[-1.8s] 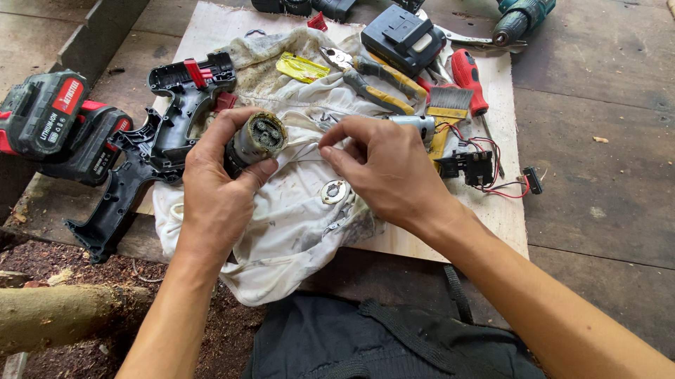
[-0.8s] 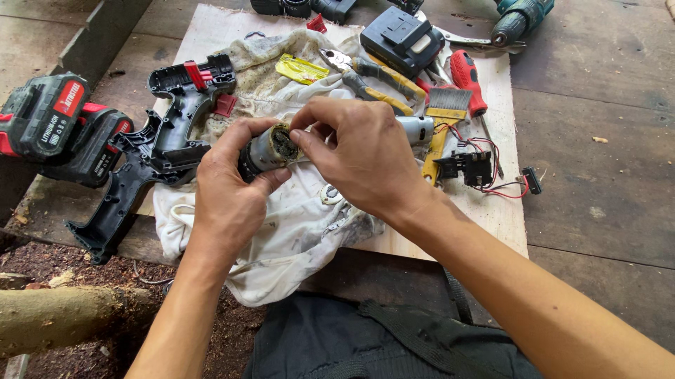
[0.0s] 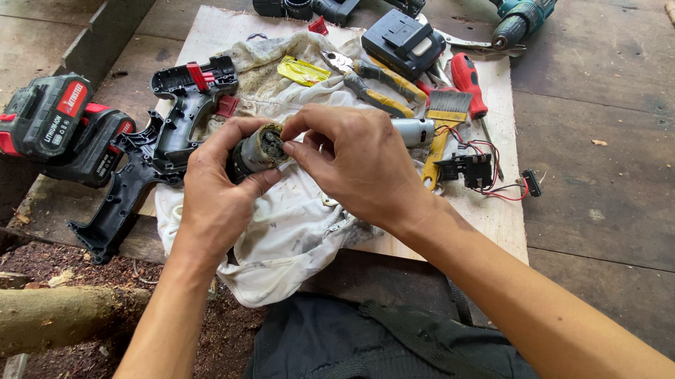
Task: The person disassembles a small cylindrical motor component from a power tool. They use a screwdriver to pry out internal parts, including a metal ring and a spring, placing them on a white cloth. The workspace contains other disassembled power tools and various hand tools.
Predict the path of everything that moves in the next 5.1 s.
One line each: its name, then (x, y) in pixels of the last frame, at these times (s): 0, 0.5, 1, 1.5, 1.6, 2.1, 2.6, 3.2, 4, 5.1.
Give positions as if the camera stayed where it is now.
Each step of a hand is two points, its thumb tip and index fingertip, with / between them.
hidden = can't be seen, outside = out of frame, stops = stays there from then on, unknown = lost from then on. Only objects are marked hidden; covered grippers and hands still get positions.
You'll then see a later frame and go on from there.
greasy cylindrical drill gearbox: (259, 149) (265, 153) (257, 149) (261, 147) (259, 145) (253, 137) (258, 137) (264, 146) (253, 132) (273, 153)
yellow and black screwdriver: (355, 139) (355, 139) (355, 139) (355, 139) (357, 141) (355, 126) (331, 150) (325, 154) (322, 155) (362, 135)
left hand: (284, 177)/(273, 130) (286, 179)/(278, 132) (278, 178)/(270, 128) (289, 175)/(272, 127) (289, 171)/(270, 124) (280, 162)/(260, 117) (287, 161)/(266, 117) (295, 168)/(273, 125) (284, 156)/(260, 115) (295, 179)/(287, 135)
right hand: (290, 147)/(290, 133) (295, 146)/(300, 137) (295, 144)/(298, 135) (350, 145)/(369, 141) (353, 154)/(376, 145) (356, 139)/(383, 132) (344, 142)/(335, 163) (337, 141)/(337, 175) (339, 149)/(332, 177) (332, 215)/(349, 172)

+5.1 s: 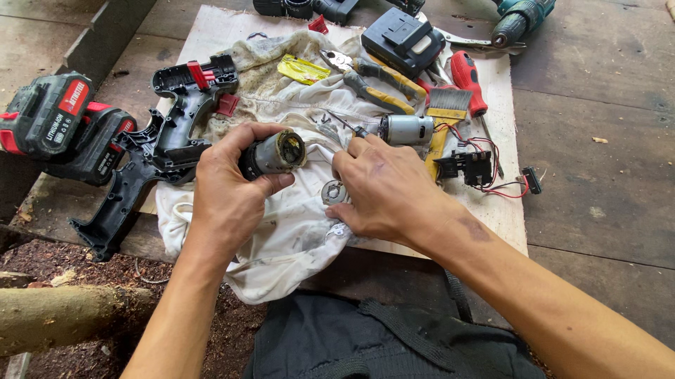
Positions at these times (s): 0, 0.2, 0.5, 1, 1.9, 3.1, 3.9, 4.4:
flat metal disc with center hole: (334, 193) (334, 195) (337, 193) (336, 196) (340, 198) (346, 208) (352, 214) (344, 203)
right hand: (333, 215)/(349, 173) (331, 214)/(344, 178) (331, 215)/(350, 182) (325, 216)/(345, 194) (336, 213)/(374, 194) (356, 229)/(353, 189) (354, 240)/(355, 198) (349, 200)/(366, 194)

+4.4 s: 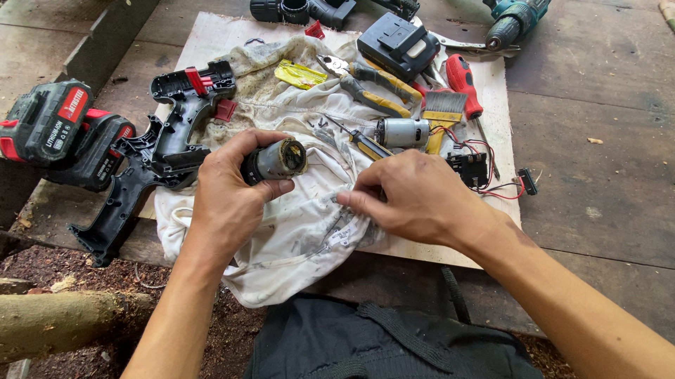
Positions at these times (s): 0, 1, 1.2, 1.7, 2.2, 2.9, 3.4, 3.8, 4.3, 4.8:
flat metal disc with center hole: (341, 206) (327, 186) (327, 187) (334, 183) (346, 209) (347, 215) (347, 215) (352, 212) (347, 204) (348, 203)
right hand: (346, 202)/(363, 197) (340, 195)/(340, 178) (340, 197)/(338, 178) (340, 201)/(349, 184) (351, 226)/(359, 208) (356, 233)/(356, 206) (355, 233)/(354, 209) (358, 216)/(361, 209) (359, 205)/(358, 192) (353, 208)/(359, 192)

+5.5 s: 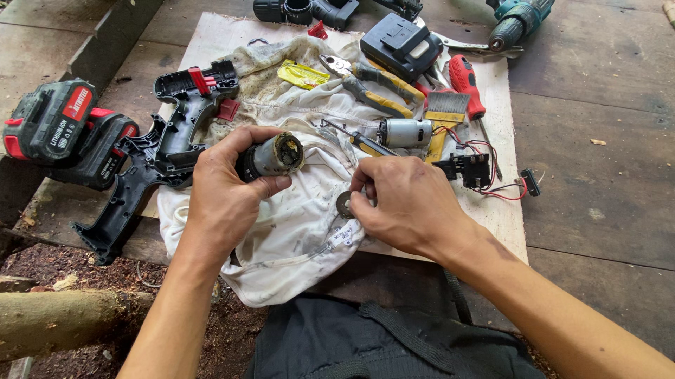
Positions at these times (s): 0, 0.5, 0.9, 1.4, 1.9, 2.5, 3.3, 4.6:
greasy cylindrical drill gearbox: (272, 156) (273, 157) (273, 157) (274, 158) (273, 157) (274, 157) (274, 162) (244, 146)
thin metal ring: hidden hidden hidden hidden hidden hidden (291, 157) (325, 170)
left hand: (293, 184)/(285, 140) (292, 185)/(286, 141) (292, 186)/(286, 141) (292, 187)/(287, 142) (292, 185)/(287, 141) (293, 185)/(289, 140) (294, 189)/(287, 143) (265, 174)/(250, 127)
right hand: (355, 197)/(362, 191) (359, 204)/(363, 193) (351, 217)/(356, 199) (359, 207)/(363, 195) (371, 205)/(360, 184) (347, 152)/(350, 140) (300, 151)/(309, 140) (331, 164)/(349, 162)

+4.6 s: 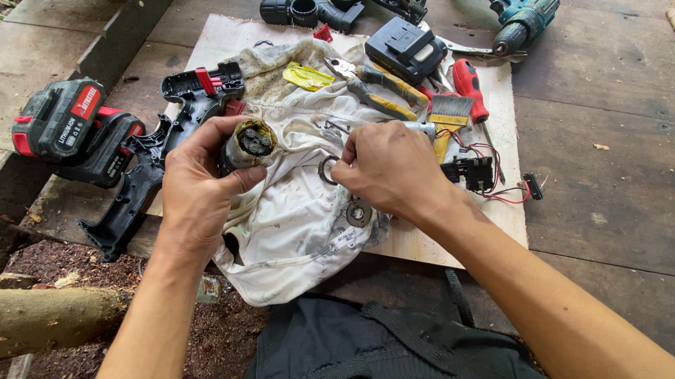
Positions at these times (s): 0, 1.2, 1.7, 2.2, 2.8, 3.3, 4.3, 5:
greasy cylindrical drill gearbox: (250, 145) (250, 147) (261, 150) (262, 151) (261, 147) (255, 144) (262, 149) (273, 155)
yellow and black screwdriver: (340, 128) (340, 128) (340, 128) (340, 128) (340, 128) (359, 139) (337, 133) (334, 127)
thin metal ring: (331, 171) (331, 197) stops
left hand: (271, 174)/(256, 126) (274, 176)/(257, 125) (283, 182)/(270, 128) (282, 182)/(272, 128) (283, 180)/(270, 127) (277, 173)/(263, 124) (283, 180)/(271, 127) (291, 185)/(286, 134)
right hand: (336, 164)/(355, 163) (332, 176)/(343, 168) (329, 152)/(336, 145) (341, 166)/(342, 153) (370, 136)/(375, 134) (360, 147)/(376, 128) (326, 144)/(323, 125) (331, 127)/(317, 124)

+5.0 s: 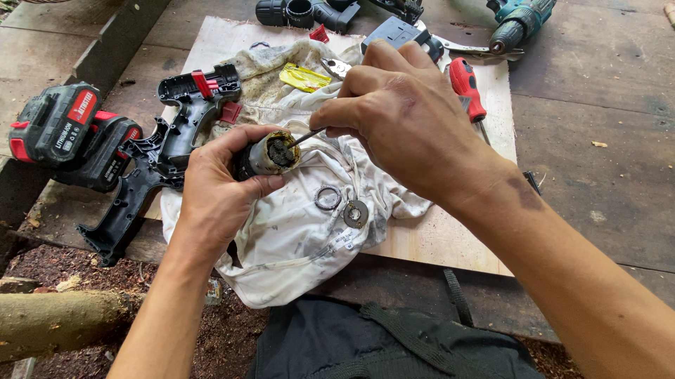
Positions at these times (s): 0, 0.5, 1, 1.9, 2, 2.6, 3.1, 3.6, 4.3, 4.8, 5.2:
greasy cylindrical drill gearbox: (270, 155) (267, 150) (266, 150) (260, 149) (257, 149) (263, 156) (261, 152) (254, 144) (263, 146) stops
yellow and black screwdriver: (329, 126) (331, 123) (332, 125) (327, 122) (323, 123) (328, 131) (325, 125) (360, 90) hidden hidden hidden
left hand: (288, 185)/(283, 134) (284, 182)/(280, 131) (283, 181)/(280, 130) (273, 182)/(274, 130) (273, 182)/(273, 130) (277, 186)/(281, 130) (265, 172)/(273, 125) (264, 166)/(258, 118) (272, 161)/(273, 123) (263, 160)/(279, 126) (265, 157)/(277, 123)
right hand: (327, 126)/(313, 123) (328, 121)/(316, 118) (332, 123)/(317, 116) (325, 122)/(310, 118) (326, 121)/(311, 119) (332, 129)/(317, 128) (329, 127)/(314, 120) (338, 133)/(336, 115) (282, 151)/(291, 134) (283, 151)/(296, 135) (288, 147)/(302, 135)

